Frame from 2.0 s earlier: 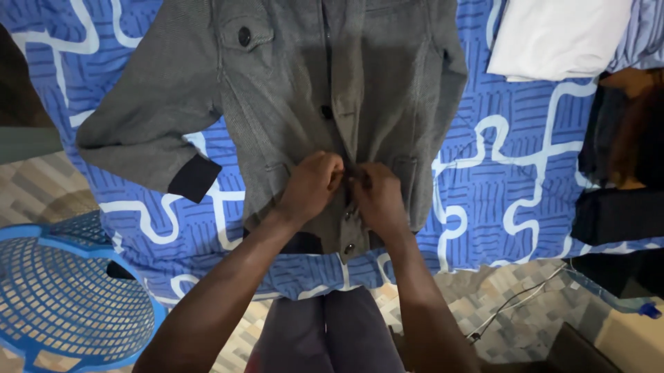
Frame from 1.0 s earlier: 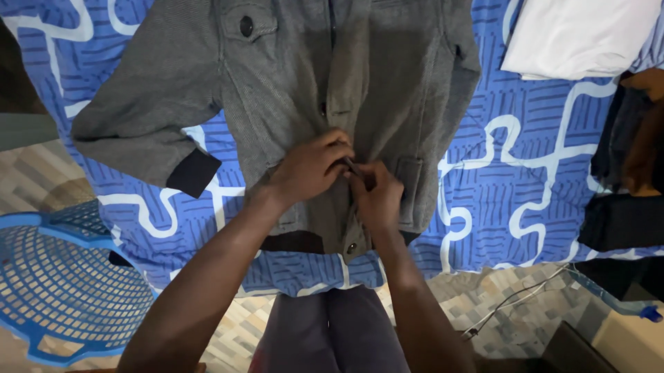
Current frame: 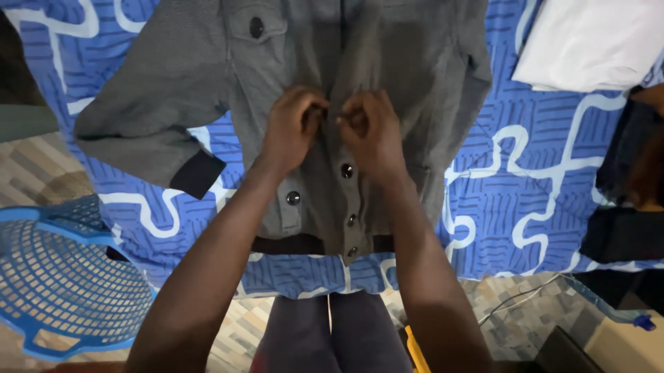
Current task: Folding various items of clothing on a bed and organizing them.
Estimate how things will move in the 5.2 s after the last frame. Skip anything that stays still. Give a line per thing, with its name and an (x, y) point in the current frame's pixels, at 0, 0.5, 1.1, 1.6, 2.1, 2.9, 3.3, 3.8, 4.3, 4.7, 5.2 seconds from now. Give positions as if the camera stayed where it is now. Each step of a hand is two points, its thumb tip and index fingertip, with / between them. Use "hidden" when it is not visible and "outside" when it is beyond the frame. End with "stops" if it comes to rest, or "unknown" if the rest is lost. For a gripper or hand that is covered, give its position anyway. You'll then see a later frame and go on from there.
gray button-up jacket: (340, 104) (340, 101) (337, 93) (340, 96) (330, 95) (337, 91) (337, 92) (337, 94) (337, 95) stops
left hand: (314, 114)/(321, 103) (322, 118)/(315, 106) (334, 109)/(335, 97) (333, 117)/(339, 102) (325, 119)/(323, 109) (330, 108)/(354, 81) (331, 104)/(336, 95) (286, 83)/(282, 79) (334, 87)/(329, 47) (364, 114)/(379, 58) (316, 93)/(317, 37)
right hand: (341, 123)/(349, 110) (364, 114)/(375, 93) (365, 115)/(361, 107) (356, 119)/(361, 110) (340, 121)/(343, 108) (351, 109)/(357, 92) (348, 111)/(356, 103) (347, 126)/(355, 135) (337, 124)/(365, 83) (391, 37)/(404, 16) (353, 26)/(362, 13)

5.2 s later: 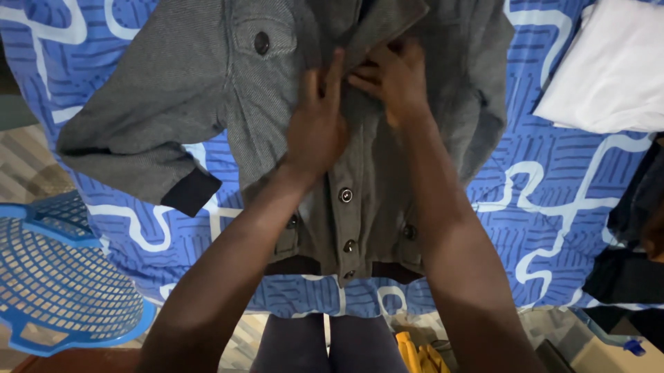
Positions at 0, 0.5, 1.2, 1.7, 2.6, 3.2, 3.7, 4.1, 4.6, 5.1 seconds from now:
left hand: (330, 114)/(336, 57) (363, 135)/(351, 91) (330, 63)/(334, 15) (335, 67)/(335, 39) unknown
right hand: (376, 47)/(386, 30) (357, 24)/outside (349, 14)/outside (332, 38)/(334, 21) (345, 84)/(360, 38) (359, 89)/(363, 65) (368, 95)/(385, 70) (456, 207)/(448, 204) (410, 258)/(421, 219) (429, 254)/(429, 234)

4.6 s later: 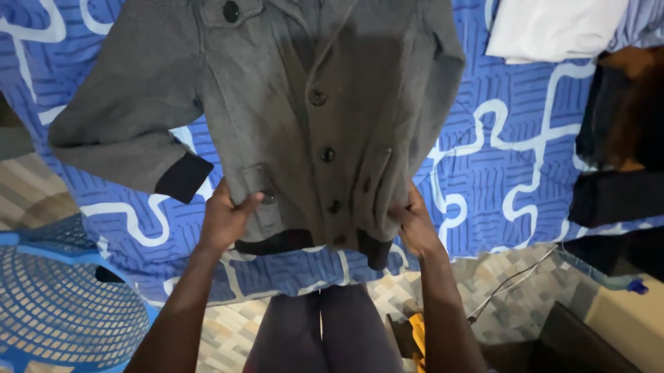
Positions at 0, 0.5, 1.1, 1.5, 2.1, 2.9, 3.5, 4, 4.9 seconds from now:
gray button-up jacket: (316, 93) (313, 99) (309, 99) (296, 99) (312, 81) (322, 65) (335, 45) (353, 32) (358, 38)
left hand: (259, 194)/(248, 176) (235, 215)/(223, 200) (239, 226)/(209, 215) (397, 197)/(374, 152) (408, 173)/(397, 144) (426, 32)/(458, 11) outside outside (394, 28)/outside
right hand: (390, 210)/(395, 172) (410, 208)/(409, 193) (431, 214)/(408, 204) (414, 152)/(408, 139) (505, 171)/(508, 155) (584, 151)/(583, 151) (619, 157)/(660, 113) outside outside

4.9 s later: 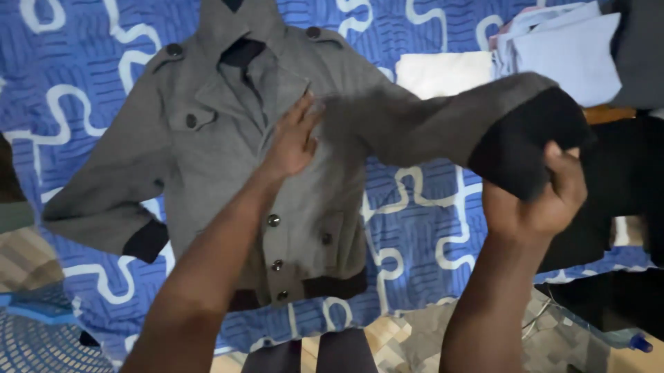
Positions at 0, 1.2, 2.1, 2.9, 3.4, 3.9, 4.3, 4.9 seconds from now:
gray button-up jacket: (268, 164) (248, 160) (246, 163) (244, 159) (235, 161) (264, 161) (270, 165) (265, 163)
left hand: (316, 138)/(324, 106) (212, 72)/(208, 61) (249, 86)/(236, 67) (206, 64)/(213, 67) (202, 153)/(218, 140) (192, 151)/(203, 148) (203, 142)/(210, 138) (191, 142)/(198, 151)
right hand: (550, 150)/(557, 114) (379, 185)/(389, 155) (368, 198)/(379, 164) (363, 199)/(373, 169) (137, 153)/(108, 118) (340, 140)/(350, 105) (376, 135)/(384, 112) (278, 136)/(294, 89)

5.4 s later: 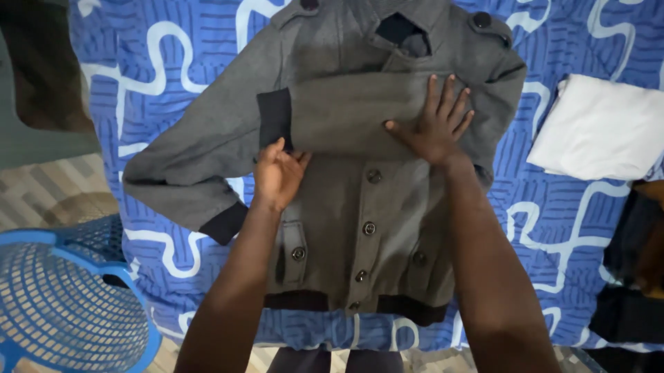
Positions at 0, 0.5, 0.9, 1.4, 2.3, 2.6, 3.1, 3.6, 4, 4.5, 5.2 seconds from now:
gray button-up jacket: (371, 161) (376, 168) (383, 166) (384, 158) (368, 159) (372, 157) (365, 173) (368, 180) (400, 169) (405, 168) (394, 160)
left hand: (280, 142)/(280, 153) (212, 225)/(170, 200) (161, 220)/(152, 206) (254, 244)/(261, 234) (156, 168)/(133, 162) (119, 172)/(113, 160) (52, 223)/(63, 196) (424, 179)/(418, 134) (391, 175)/(359, 125) (365, 160)/(351, 108) (368, 150)/(321, 79)
right hand: (385, 128)/(435, 76) (299, 162)/(289, 149) (258, 180)/(237, 153) (242, 171)/(236, 162) (226, 170)/(203, 142) (225, 191)/(212, 149) (242, 172)/(230, 121) (458, 130)/(422, 108) (525, 149)/(519, 142) (545, 156)/(561, 140) (413, 159)/(450, 120)

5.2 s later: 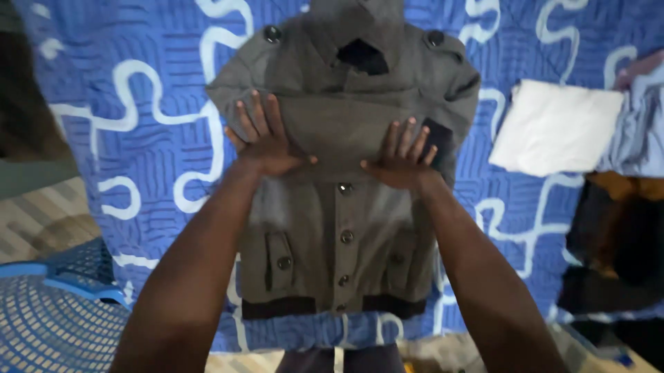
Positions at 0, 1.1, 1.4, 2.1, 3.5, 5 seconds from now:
gray button-up jacket: (342, 166) (342, 154) (341, 158) (343, 150) (311, 154) (309, 140)
left hand: (315, 160)/(265, 94) (314, 154)/(266, 93) (316, 160)/(267, 94) (416, 119)/(456, 110) (381, 111)/(386, 92) (264, 261)/(231, 216)
right hand: (361, 163)/(395, 122) (353, 162)/(385, 129) (353, 163)/(387, 128) (412, 223)/(431, 219) (319, 284)/(335, 244) (198, 94)/(205, 16)

